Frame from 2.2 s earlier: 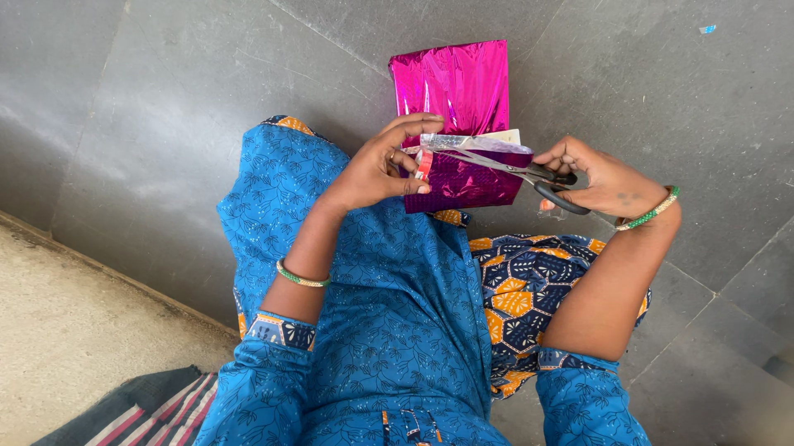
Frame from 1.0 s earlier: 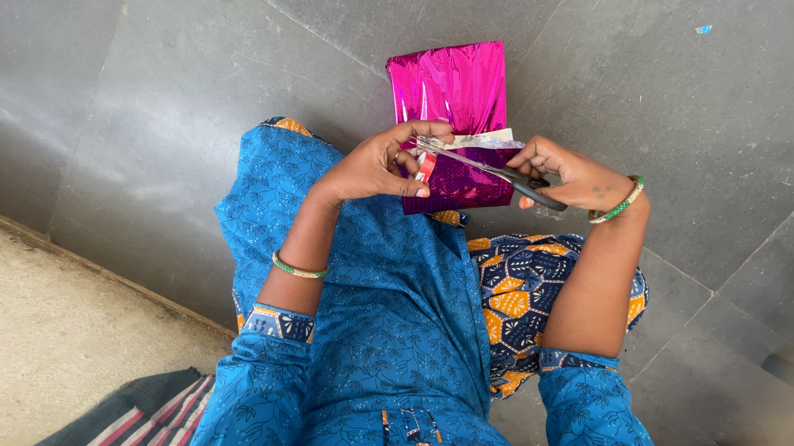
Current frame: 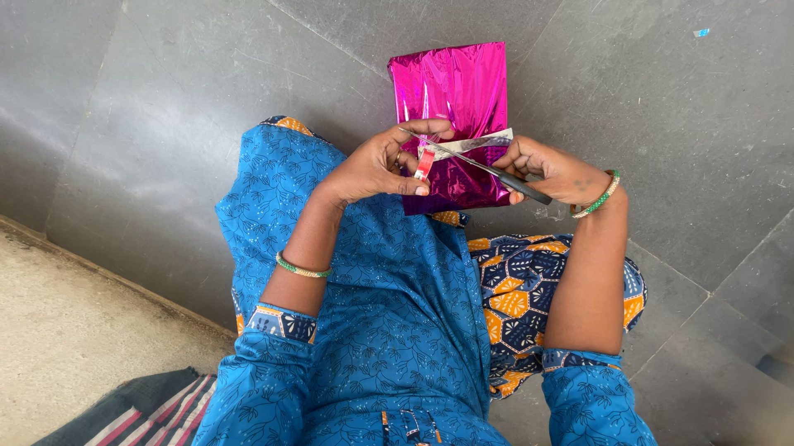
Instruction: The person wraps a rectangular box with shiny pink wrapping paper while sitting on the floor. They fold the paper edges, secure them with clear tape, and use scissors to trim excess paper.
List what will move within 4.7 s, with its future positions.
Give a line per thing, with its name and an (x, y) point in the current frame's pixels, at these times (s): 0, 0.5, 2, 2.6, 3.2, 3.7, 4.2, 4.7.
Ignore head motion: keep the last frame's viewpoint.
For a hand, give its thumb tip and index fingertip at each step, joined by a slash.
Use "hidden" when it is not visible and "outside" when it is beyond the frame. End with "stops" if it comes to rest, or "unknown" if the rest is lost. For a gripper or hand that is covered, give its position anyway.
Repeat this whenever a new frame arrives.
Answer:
black-handled scissors: (476, 164) (472, 162) (466, 147) (460, 90) (444, 79) stops
small roll of clear tape: (424, 165) (424, 163) (438, 191) (434, 181) (432, 180) (434, 183) (437, 167) (431, 90)
left hand: (427, 192)/(446, 125) (427, 191)/(443, 124) (435, 211)/(459, 142) (441, 205)/(452, 125) (438, 206)/(461, 135) (437, 209)/(471, 127) (435, 192)/(448, 99) (423, 112)/(447, 65)
right hand: (508, 196)/(495, 170) (505, 195)/(489, 167) (501, 203)/(477, 156) (479, 126)/(485, 82) (460, 135)/(459, 117) (472, 118)/(475, 122) (522, 113)/(513, 117) (466, 189)/(466, 192)

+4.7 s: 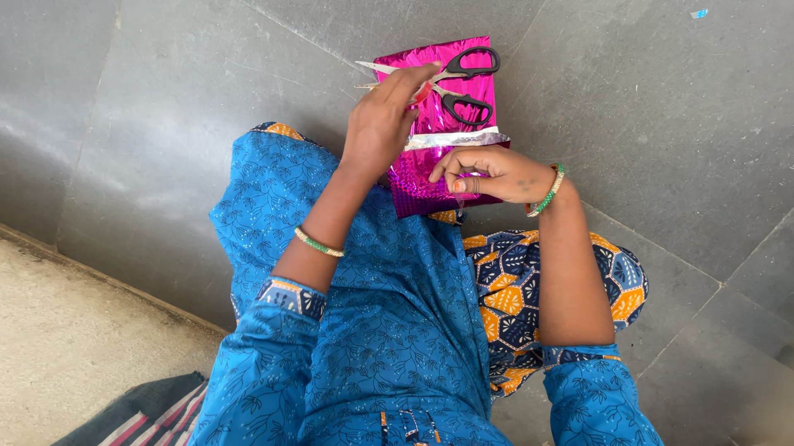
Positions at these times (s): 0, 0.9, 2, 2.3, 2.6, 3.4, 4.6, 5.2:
left hand: (414, 113)/(434, 65) (451, 199)/(459, 173) (431, 162)/(451, 138) (432, 161)/(449, 135) (433, 160)/(447, 135) (435, 158)/(432, 115) stops
right hand: (459, 187)/(459, 191) (507, 109)/(505, 109) (464, 83)/(467, 81) (436, 100)/(441, 97) (427, 103)/(431, 101) (429, 108)/(432, 110) (433, 113)/(435, 106) (437, 120)/(430, 103)

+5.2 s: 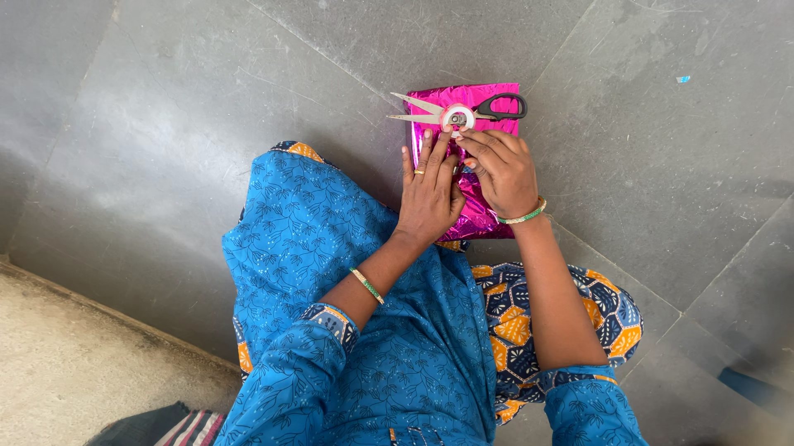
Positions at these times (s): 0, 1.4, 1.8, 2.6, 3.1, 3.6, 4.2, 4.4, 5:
left hand: (453, 188)/(453, 155) (453, 186)/(453, 154) (453, 185)/(454, 155) (453, 183)/(454, 153) (452, 184)/(453, 151) (453, 182)/(454, 149) (453, 180)/(458, 153) (462, 181)/(462, 159) (459, 193)/(449, 178)
right hand: (466, 158)/(462, 142) (453, 130)/(454, 122) (457, 126)/(460, 121) (481, 115)/(482, 112) (459, 132)/(463, 125) (453, 140)/(460, 127) (515, 176)/(534, 151) (506, 193)/(518, 154) (511, 182)/(511, 169)

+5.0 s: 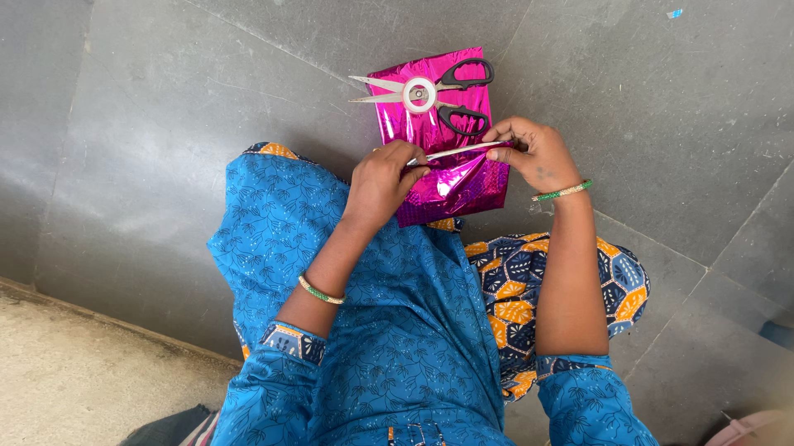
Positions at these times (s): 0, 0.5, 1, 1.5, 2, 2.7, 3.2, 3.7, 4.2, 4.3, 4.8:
left hand: (430, 174)/(418, 160) (421, 161)/(413, 153) (421, 158)/(411, 154) (418, 158)/(409, 153) (419, 157)/(408, 155) (419, 156)/(409, 156) (418, 157)/(414, 148) (483, 207)/(492, 177) (479, 209)/(488, 171) (477, 207)/(488, 171) (451, 168)/(449, 144)
right hand: (489, 155)/(486, 142) (493, 149)/(495, 140) (488, 141)/(490, 140) (487, 143)/(491, 139) (484, 142)/(491, 135) (486, 138)/(494, 125) (485, 138)/(492, 126) (482, 139)/(493, 125) (481, 139)/(491, 128) stops

